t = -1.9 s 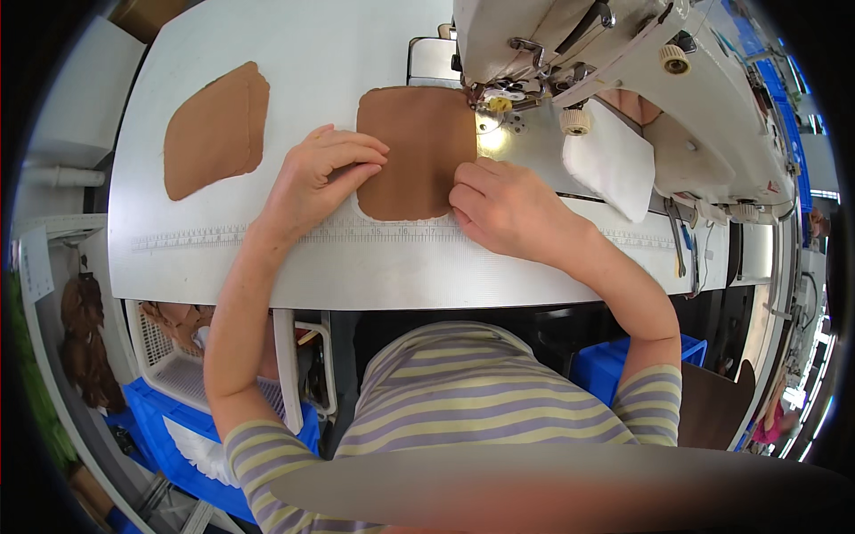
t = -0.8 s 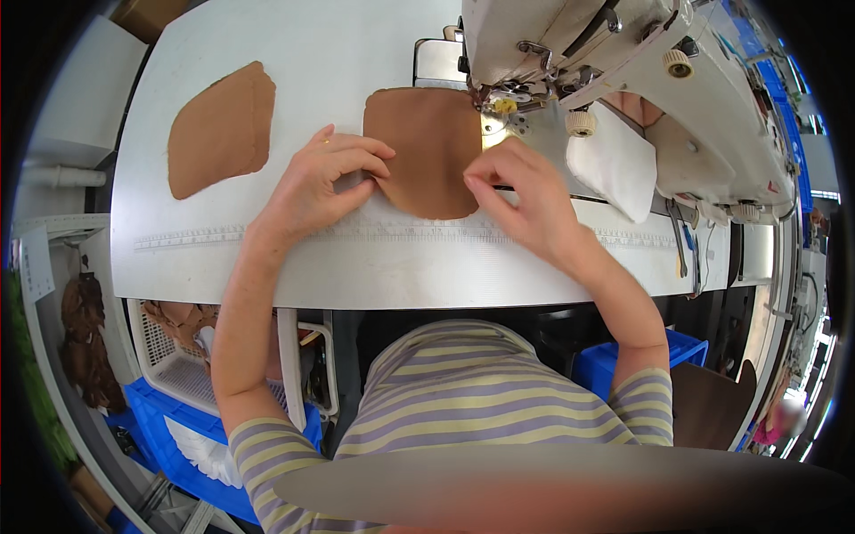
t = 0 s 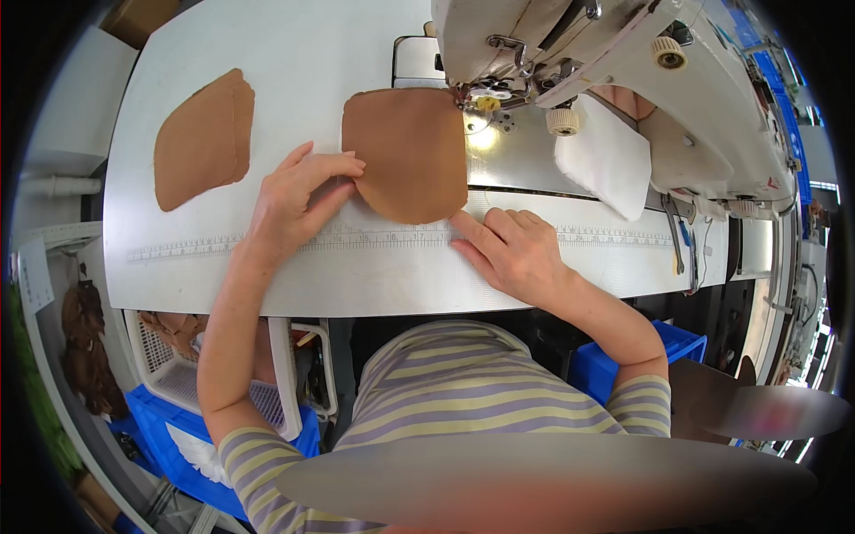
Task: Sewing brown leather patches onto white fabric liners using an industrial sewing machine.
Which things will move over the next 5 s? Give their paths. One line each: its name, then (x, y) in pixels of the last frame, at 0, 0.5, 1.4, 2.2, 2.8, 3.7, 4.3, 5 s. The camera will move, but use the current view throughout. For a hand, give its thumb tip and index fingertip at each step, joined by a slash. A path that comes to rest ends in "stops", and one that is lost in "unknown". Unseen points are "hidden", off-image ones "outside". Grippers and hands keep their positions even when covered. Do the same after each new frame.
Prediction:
brown leather patch with white liner: (406, 154) (404, 156) (402, 148) (401, 154) (395, 153) (404, 148) (407, 141) (399, 91)
left hand: (345, 184)/(354, 172) (329, 198)/(347, 190) (323, 186)/(339, 180) (311, 174)/(332, 169) (344, 150)/(350, 107) (411, 217)/(433, 202) (420, 210)/(440, 195) (416, 155)/(440, 132)
right hand: (460, 244)/(452, 215) (462, 244)/(456, 215) (343, 216)/(333, 119) (439, 327)/(405, 261) (466, 233)/(453, 172) (473, 227)/(462, 182) (473, 165)/(470, 139) (474, 163)/(463, 142)

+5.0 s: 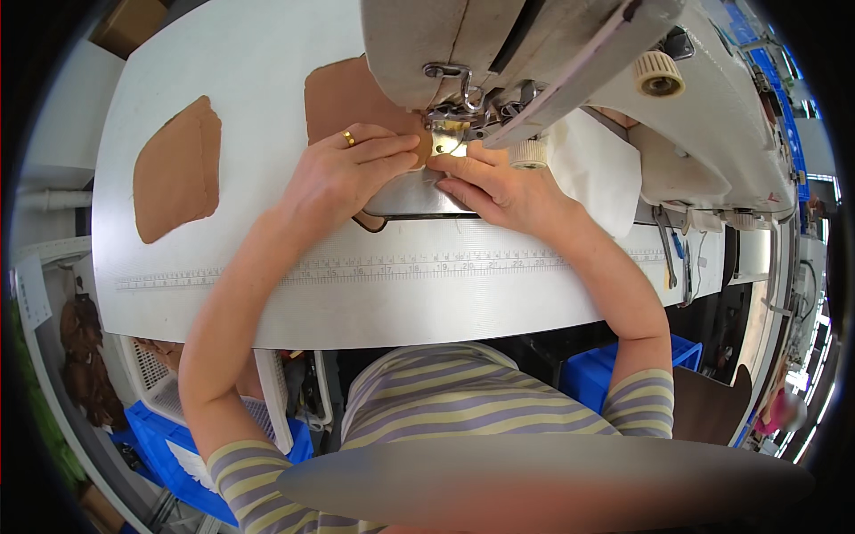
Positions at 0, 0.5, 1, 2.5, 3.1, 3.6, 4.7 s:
brown leather patch with white liner: (363, 113) (346, 113) (345, 127) (343, 131) (348, 135) (352, 155) (369, 140)
left hand: (386, 179)/(409, 154) (395, 162)/(413, 131) (375, 174)/(395, 140) (396, 155)/(416, 126) (345, 198)/(357, 159) (355, 232)/(368, 213) (381, 209)/(406, 184)
right hand: (446, 186)/(434, 164) (454, 168)/(452, 151) (460, 166)/(466, 157) (455, 167)/(465, 159) (460, 169)/(478, 166) (444, 180)/(438, 150) (445, 214)/(430, 189)

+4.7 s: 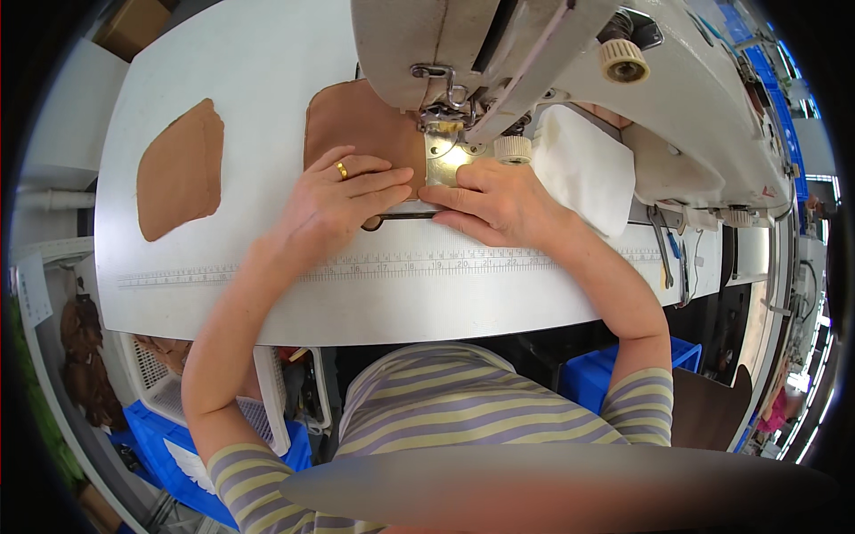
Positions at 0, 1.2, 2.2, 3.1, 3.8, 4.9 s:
brown leather patch with white liner: (365, 142) (340, 143) (354, 201) (389, 328) (217, 385) hidden
left hand: (376, 208)/(401, 185) (400, 166)/(409, 128) (334, 213)/(347, 187) (358, 291)/(366, 272) (212, 375)/(206, 372) (292, 254)/(290, 226)
right hand: (439, 214)/(424, 189) (449, 169)/(443, 152) (456, 165)/(450, 149) (386, 286)/(381, 286) (422, 246)/(407, 236) (718, 239)/(730, 235)

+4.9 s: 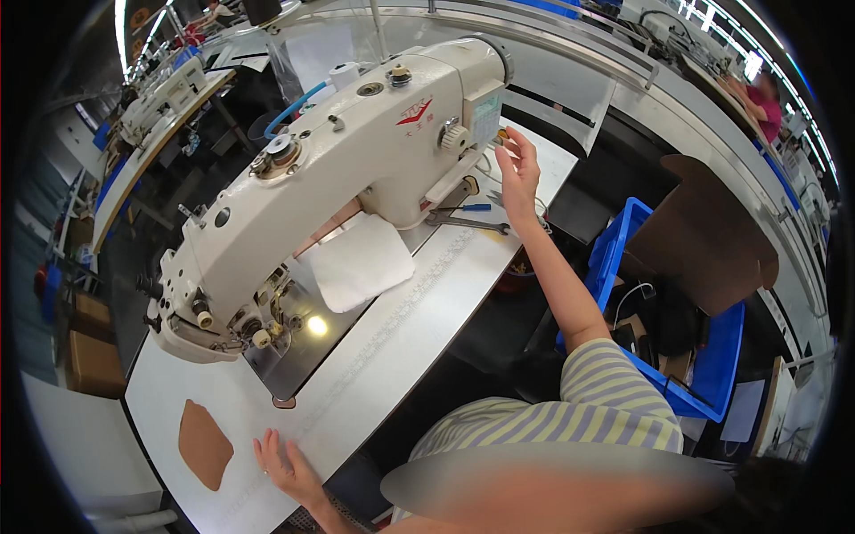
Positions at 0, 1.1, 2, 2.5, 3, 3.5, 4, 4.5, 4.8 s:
left hand: (287, 447)/(273, 433) (427, 118)/(395, 73) (419, 120)/(407, 82) (425, 120)/(409, 82) (453, 126)/(436, 83) (268, 462)/(253, 455) (208, 444)/(206, 442) (202, 443)/(200, 446) (198, 452)/(198, 449)
right hand: (494, 152)/(503, 133) (429, 159)/(442, 145) (420, 144)/(448, 133) (422, 146)/(450, 130) (459, 154)/(478, 117) (350, 369)/(331, 359) (272, 446)/(259, 442) (357, 259)/(362, 251) (361, 261)/(364, 262)

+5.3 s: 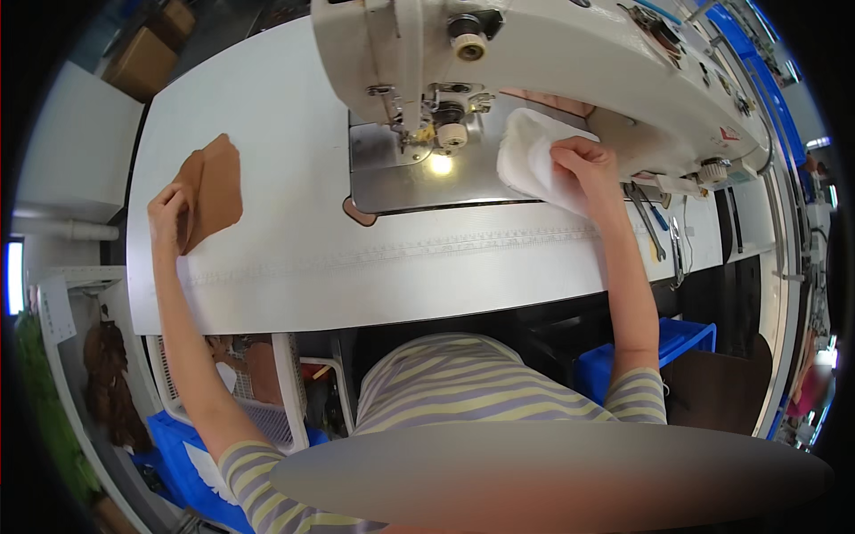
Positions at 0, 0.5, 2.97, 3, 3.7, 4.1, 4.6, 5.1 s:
brown leather patch: (200, 194) (210, 184) (337, 263) (338, 264) (344, 255) stops
white fabric liner: (548, 160) (551, 159) (328, 213) stops
left hand: (186, 187)/(192, 189) (501, 180)/(518, 161) (300, 279)/(289, 257) (305, 278)/(299, 259) (310, 265)/(310, 246) (313, 263)/(312, 247) stops
right hand: (547, 160)/(542, 164) (583, 153)/(574, 150) (400, 249)/(389, 206) (400, 250)/(387, 208) (409, 255)/(398, 234) stops

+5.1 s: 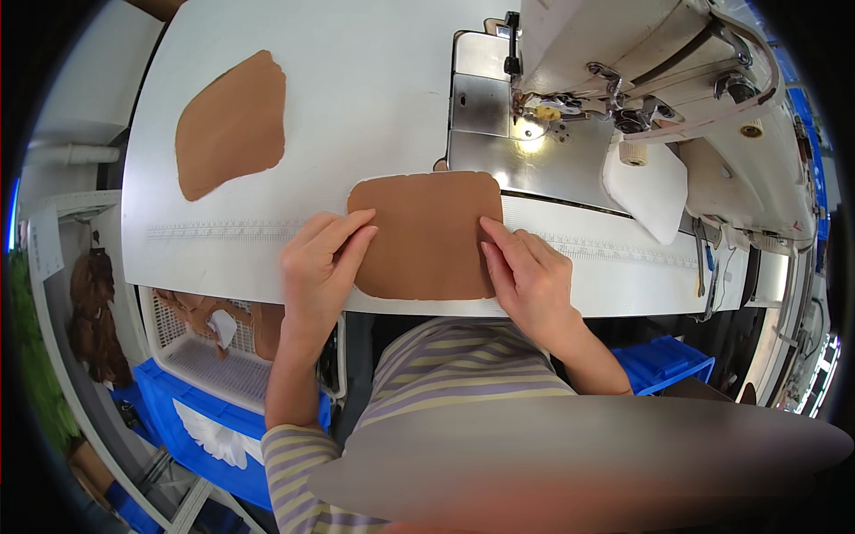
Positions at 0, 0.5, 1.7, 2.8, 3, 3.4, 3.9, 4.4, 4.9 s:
brown leather patch: (425, 236) (427, 236) (425, 234) (422, 230) (424, 227) (435, 168) (438, 147) (440, 140) (448, 134)
left hand: (367, 228)/(367, 212) (368, 227)/(366, 208) (358, 221)/(359, 204) (471, 259)/(472, 191) (469, 259)/(474, 193) (474, 192)/(494, 140) (479, 154)/(498, 117) (482, 146)/(498, 111) (443, 205)/(481, 180)
right hand: (486, 247)/(487, 222) (489, 246)/(488, 219) (487, 245)/(490, 221) (501, 256)/(505, 214) (545, 230)/(544, 207) (538, 176)/(515, 149) (535, 160)/(517, 129) (532, 151)/(516, 124) (524, 167)/(514, 137)

